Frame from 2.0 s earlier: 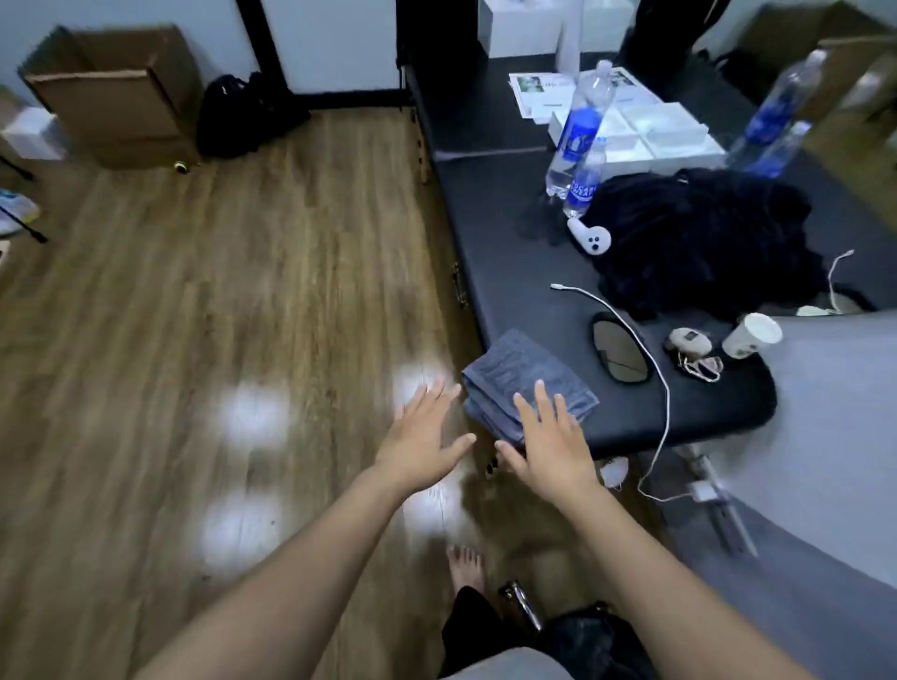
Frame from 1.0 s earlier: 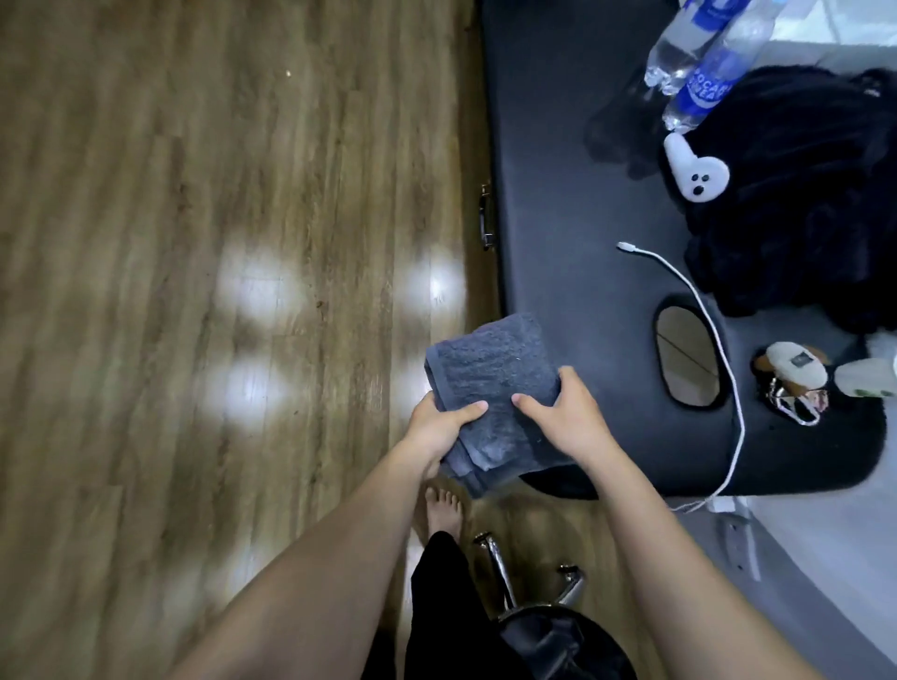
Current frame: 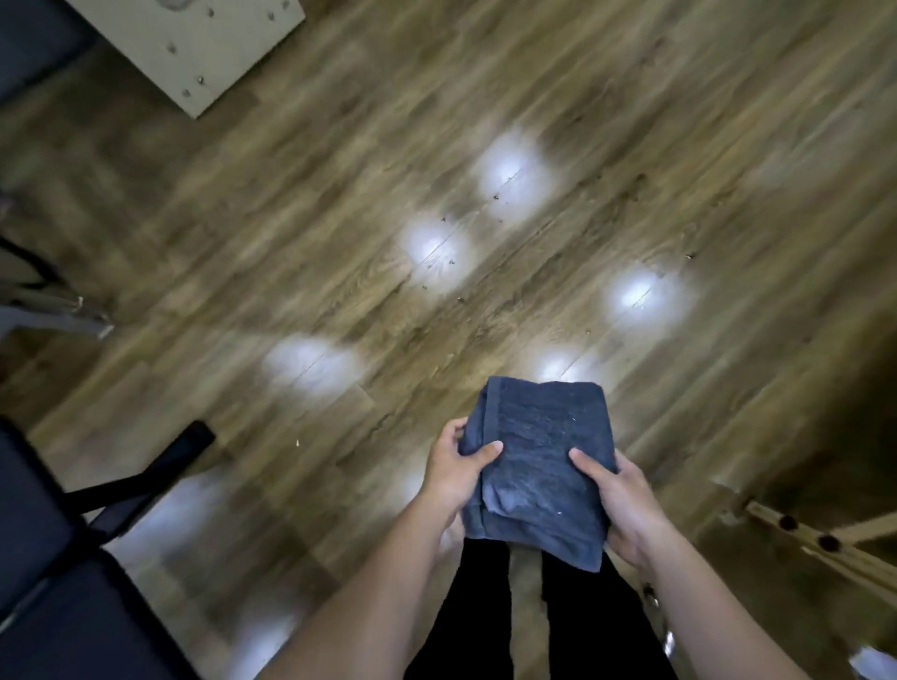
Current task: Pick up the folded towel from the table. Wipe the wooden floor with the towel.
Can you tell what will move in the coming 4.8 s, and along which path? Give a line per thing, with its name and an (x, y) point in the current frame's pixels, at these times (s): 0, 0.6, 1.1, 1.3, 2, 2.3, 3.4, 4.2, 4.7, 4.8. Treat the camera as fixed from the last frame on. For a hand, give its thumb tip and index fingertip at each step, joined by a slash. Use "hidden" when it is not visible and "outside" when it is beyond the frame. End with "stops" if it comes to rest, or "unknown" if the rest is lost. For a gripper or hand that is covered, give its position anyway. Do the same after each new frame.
folded blue-gray towel: (541, 467) (491, 342) (486, 344) (487, 345) (481, 323) (481, 328) (400, 302) (427, 266) (433, 322) (458, 312)
left hand: (498, 448)/(479, 428) (468, 356)/(454, 334) (426, 350)/(405, 321) (419, 343)/(379, 317) (417, 347)/(376, 317) (417, 348)/(376, 315) (363, 334)/(352, 318) (363, 331)/(353, 318) (363, 319)/(354, 317) (368, 296)/(361, 291)
right hand: (569, 451)/(567, 442) (509, 333)/(509, 320) (490, 376)/(486, 355) (475, 370)/(474, 332) (467, 326)/(465, 303) (470, 360)/(466, 323) (390, 331)/(382, 304) (402, 277)/(411, 251) (430, 346)/(426, 323) (449, 339)/(448, 315)

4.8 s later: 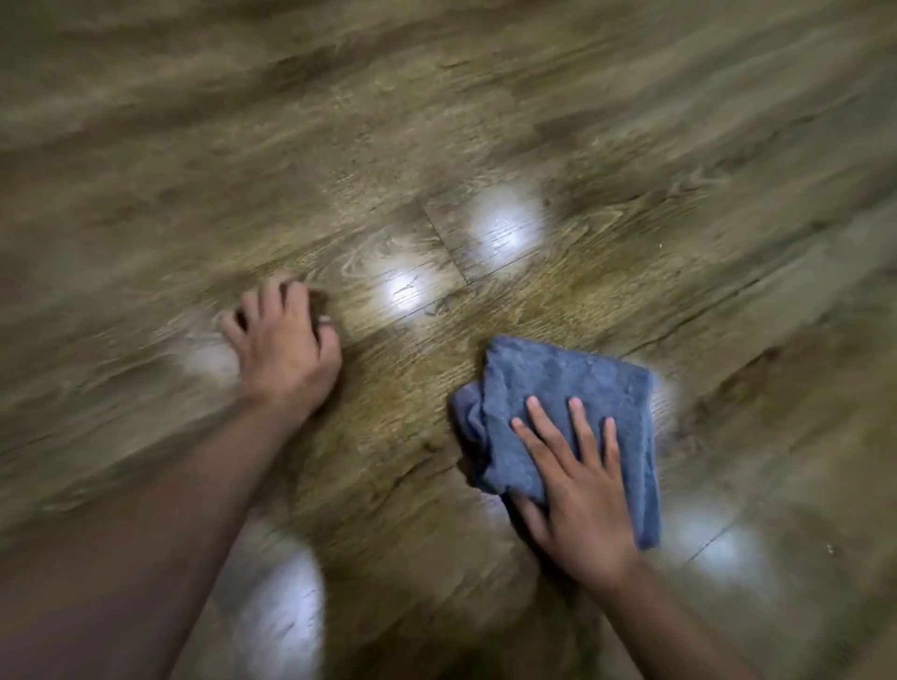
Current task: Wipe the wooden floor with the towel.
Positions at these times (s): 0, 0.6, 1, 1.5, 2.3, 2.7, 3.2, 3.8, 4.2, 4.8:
folded blue-gray towel: (565, 435) (613, 198) (523, 301) (611, 245) (732, 679) outside (730, 579) outside (718, 571) outside
left hand: (324, 320)/(307, 304) (381, 220)/(356, 192) (378, 218)/(357, 192) (380, 224)/(359, 193) (625, 401)/(632, 361) (638, 411)/(637, 366) (634, 408)/(636, 365) (643, 423)/(654, 366) (628, 409)/(646, 368) (633, 409)/(654, 363)
right hand: (512, 495)/(517, 427) (541, 185)/(579, 160) (475, 351)/(487, 300) (537, 236)/(577, 203) outside/(696, 633) (823, 522)/(880, 524) (653, 598)/(694, 541) (876, 539)/outside (642, 590)/(682, 530) (848, 544)/outside

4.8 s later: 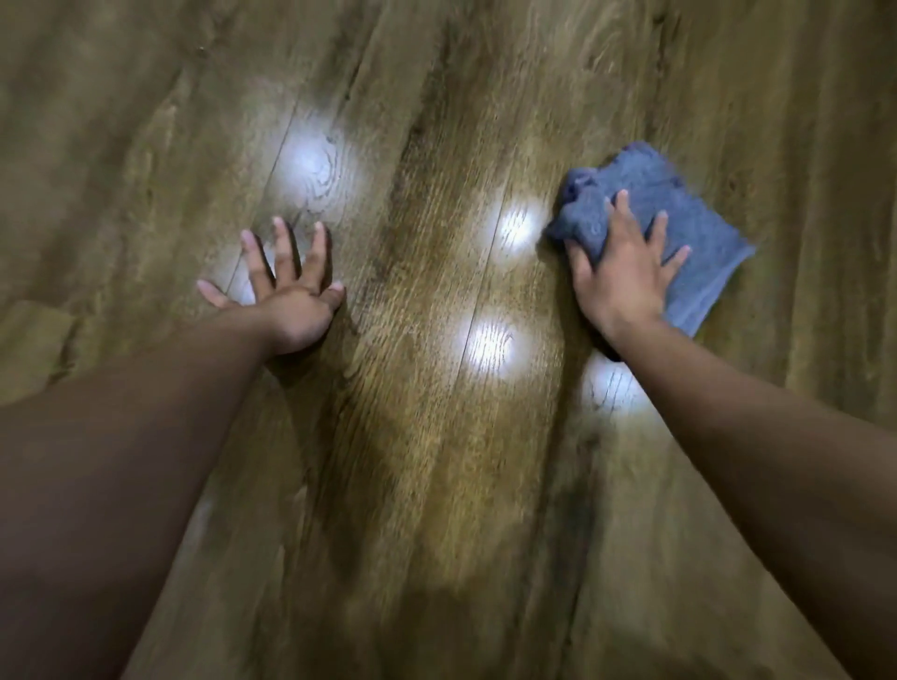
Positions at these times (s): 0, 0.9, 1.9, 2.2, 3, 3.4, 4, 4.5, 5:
folded blue-gray towel: (650, 247) (613, 318) (729, 416) (750, 314) (634, 228) (686, 97) (566, 194) (513, 8) (477, 170)
left hand: (342, 283)/(323, 229) (339, 281)/(320, 225) (432, 261)/(418, 223) (505, 203)/(472, 174) (501, 207)/(471, 174) (503, 213)/(474, 177) (319, 89)/(288, 82) (323, 95)/(292, 81) (322, 96)/(290, 81)
right hand: (571, 243)/(612, 203) (552, 339)/(570, 286) (663, 454)/(686, 390) (671, 313)/(715, 270) (581, 287)/(587, 215) (613, 111)/(641, 66) (519, 262)/(508, 186) (430, 54)/outside (431, 239)/(423, 161)

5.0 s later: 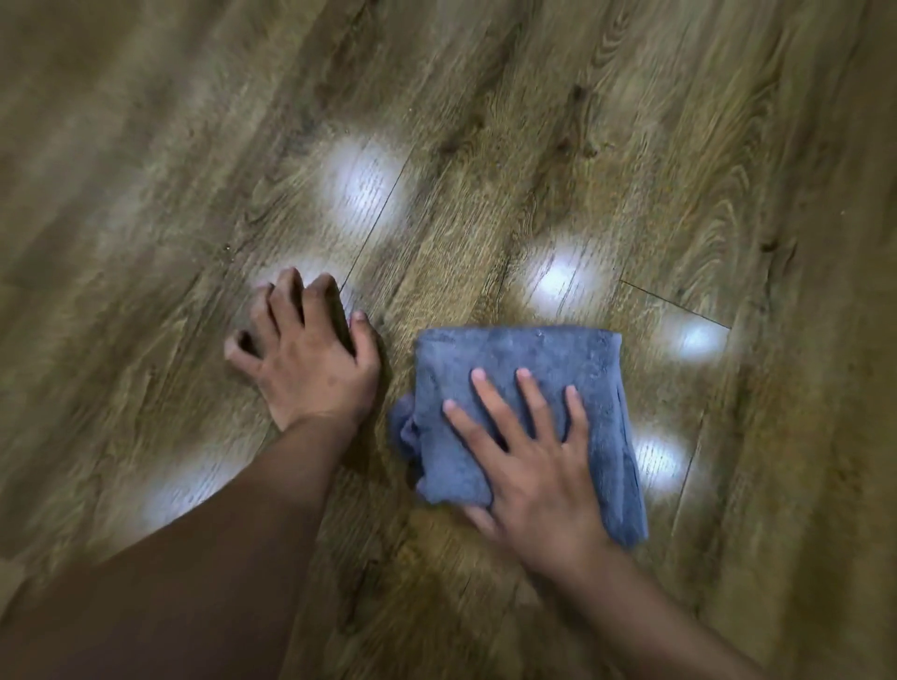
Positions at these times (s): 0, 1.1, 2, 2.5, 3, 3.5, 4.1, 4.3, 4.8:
folded blue-gray towel: (521, 426) (517, 225) (530, 359) (513, 249) (832, 416) (787, 173) (794, 316) (855, 230) (670, 272)
left hand: (352, 316)/(320, 287) (353, 318)/(324, 288) (351, 317)/(322, 288) (356, 315)/(323, 296) (550, 218)/(501, 191) (545, 220)/(501, 188) stops
right hand: (453, 506)/(458, 405) (431, 262)/(466, 186) (456, 409)/(465, 320) (443, 288)/(466, 214) (742, 409)/(783, 365) (695, 171)/(739, 126) (726, 340)/(748, 277) (775, 212)/(821, 176) (589, 308)/(632, 231)

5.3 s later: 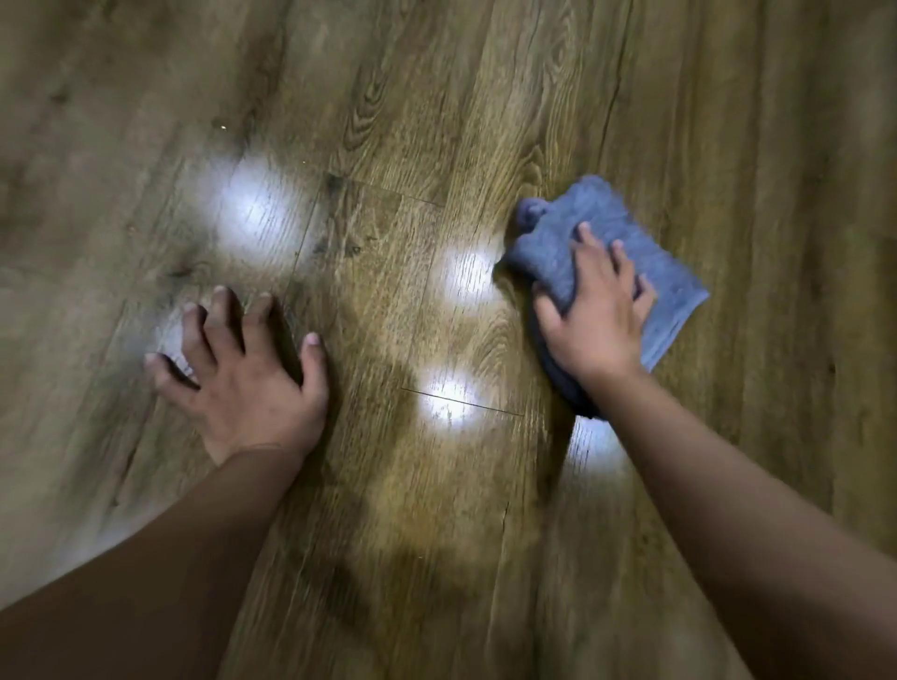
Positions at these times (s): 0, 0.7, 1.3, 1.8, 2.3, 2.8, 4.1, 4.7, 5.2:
folded blue-gray towel: (600, 287) (459, 411) (563, 250) (566, 248) (567, 231) (455, 264) (248, 246) (219, 90) (200, 153)
left hand: (304, 335)/(255, 303) (305, 337)/(257, 302) (309, 337)/(263, 310) (344, 176)/(192, 107) (321, 207)/(165, 124) (243, 163)/(162, 145) outside outside (2, 204)/outside
right hand: (543, 289)/(576, 236) (388, 487)/(396, 397) (492, 254)/(526, 207) (487, 255)/(524, 209) (489, 255)/(528, 218) (362, 317)/(392, 252) (208, 344)/(185, 254) (173, 163)/(178, 89) (132, 210)/(159, 144)

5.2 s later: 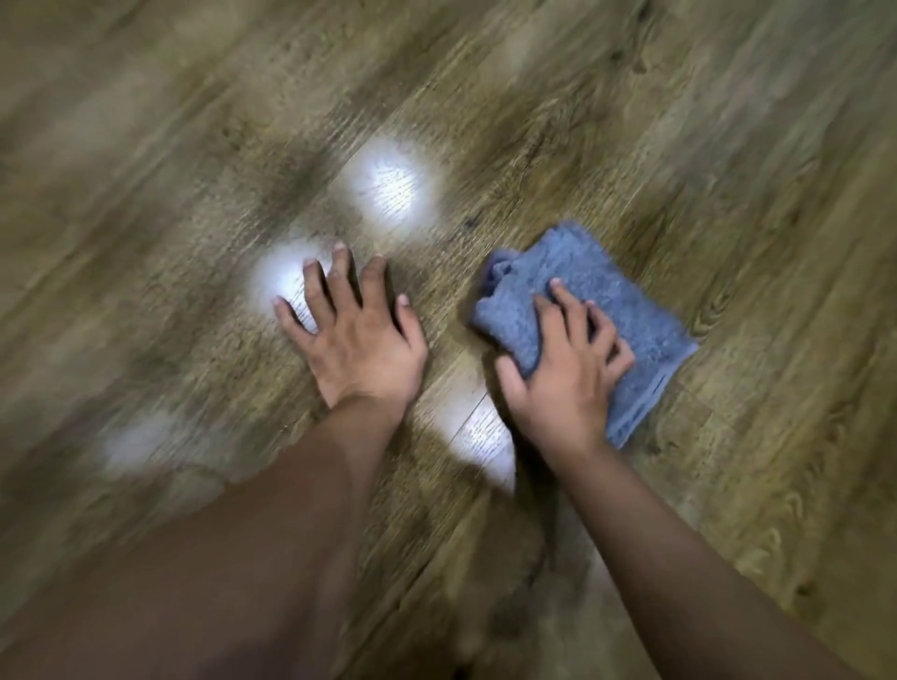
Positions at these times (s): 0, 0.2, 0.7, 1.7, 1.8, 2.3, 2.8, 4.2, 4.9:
folded blue-gray towel: (583, 332) (589, 314) (586, 322) (370, 558) (362, 570) (363, 307) (297, 560) (289, 294) (452, 345)
left hand: (396, 299)/(373, 264) (400, 301)/(379, 265) (61, 479)/(38, 452) (79, 479)/(47, 452) (77, 479)/(48, 450) (78, 477)/(51, 453) (79, 480)/(54, 451) stops
right hand: (502, 354)/(538, 297) (508, 333)/(548, 281) (507, 333)/(547, 282) (301, 631)/(311, 539) (295, 638)/(304, 547) (289, 327)/(313, 265) (250, 649)/(234, 558) (215, 357)/(223, 283) (385, 370)/(423, 310)

